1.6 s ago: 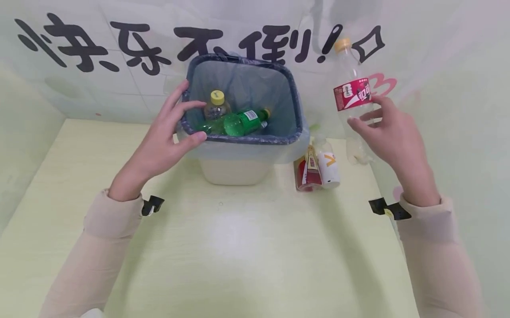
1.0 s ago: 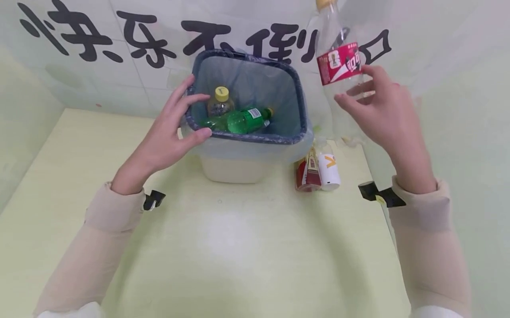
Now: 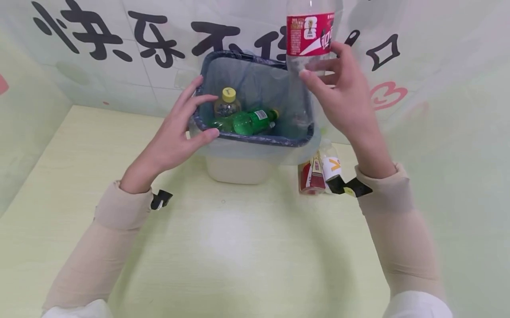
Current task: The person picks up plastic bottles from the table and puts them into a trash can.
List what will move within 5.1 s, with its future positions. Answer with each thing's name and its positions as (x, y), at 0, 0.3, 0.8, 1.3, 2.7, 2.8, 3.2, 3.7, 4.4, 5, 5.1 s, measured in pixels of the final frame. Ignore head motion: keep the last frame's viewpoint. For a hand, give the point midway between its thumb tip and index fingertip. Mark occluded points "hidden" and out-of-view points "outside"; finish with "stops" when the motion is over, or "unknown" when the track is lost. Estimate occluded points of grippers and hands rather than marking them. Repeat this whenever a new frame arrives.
large clear cola bottle with red label and yellow cap: (308, 51) (310, 57) (295, 128) hidden hidden hidden hidden hidden hidden hidden hidden
right hand: (305, 59) (301, 69) (316, 76) (318, 78) (345, 114) (345, 115) (348, 123) (339, 130) (332, 141) (324, 150) (323, 151)

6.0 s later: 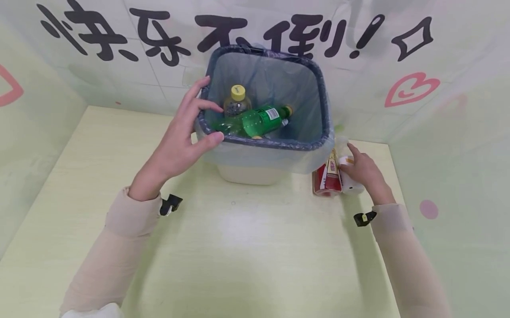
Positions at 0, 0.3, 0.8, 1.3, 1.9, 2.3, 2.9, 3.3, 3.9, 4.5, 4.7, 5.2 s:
clear bottle with white and orange label: (348, 170) (350, 170) (363, 162) (367, 152) (361, 120) (352, 100) (310, 74) (298, 69) (269, 90) stops
right hand: (337, 154) (338, 154) (348, 145) (350, 135) (346, 98) (338, 80) (294, 60) (278, 53) (268, 53) (298, 64) (315, 70) (342, 81)

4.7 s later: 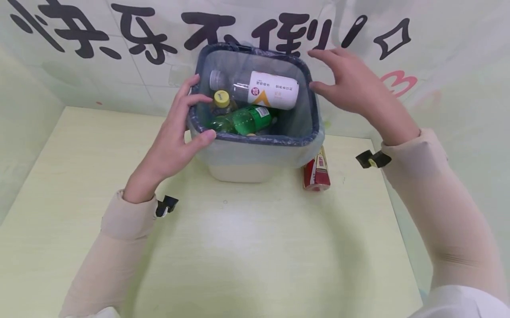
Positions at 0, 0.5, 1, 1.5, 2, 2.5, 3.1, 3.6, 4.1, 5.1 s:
bottle with red and gold label and white cap: (316, 170) (316, 170) (316, 170) (316, 170) (316, 170) (316, 170) (315, 168) (316, 168) (319, 167) (343, 144)
right hand: (303, 69) (329, 80) (330, 98) (323, 123) (319, 137) (317, 144) (305, 157) (306, 155) (312, 152) (338, 133)

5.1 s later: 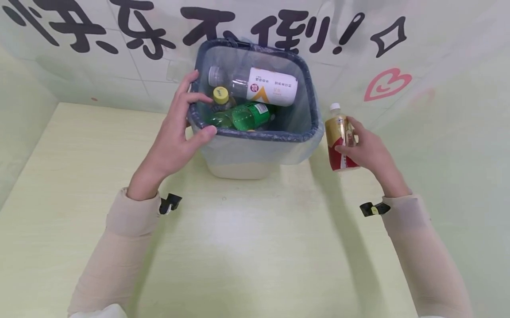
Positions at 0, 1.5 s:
bottle with red and gold label and white cap: (341, 140) (355, 83)
right hand: (335, 131) (350, 75)

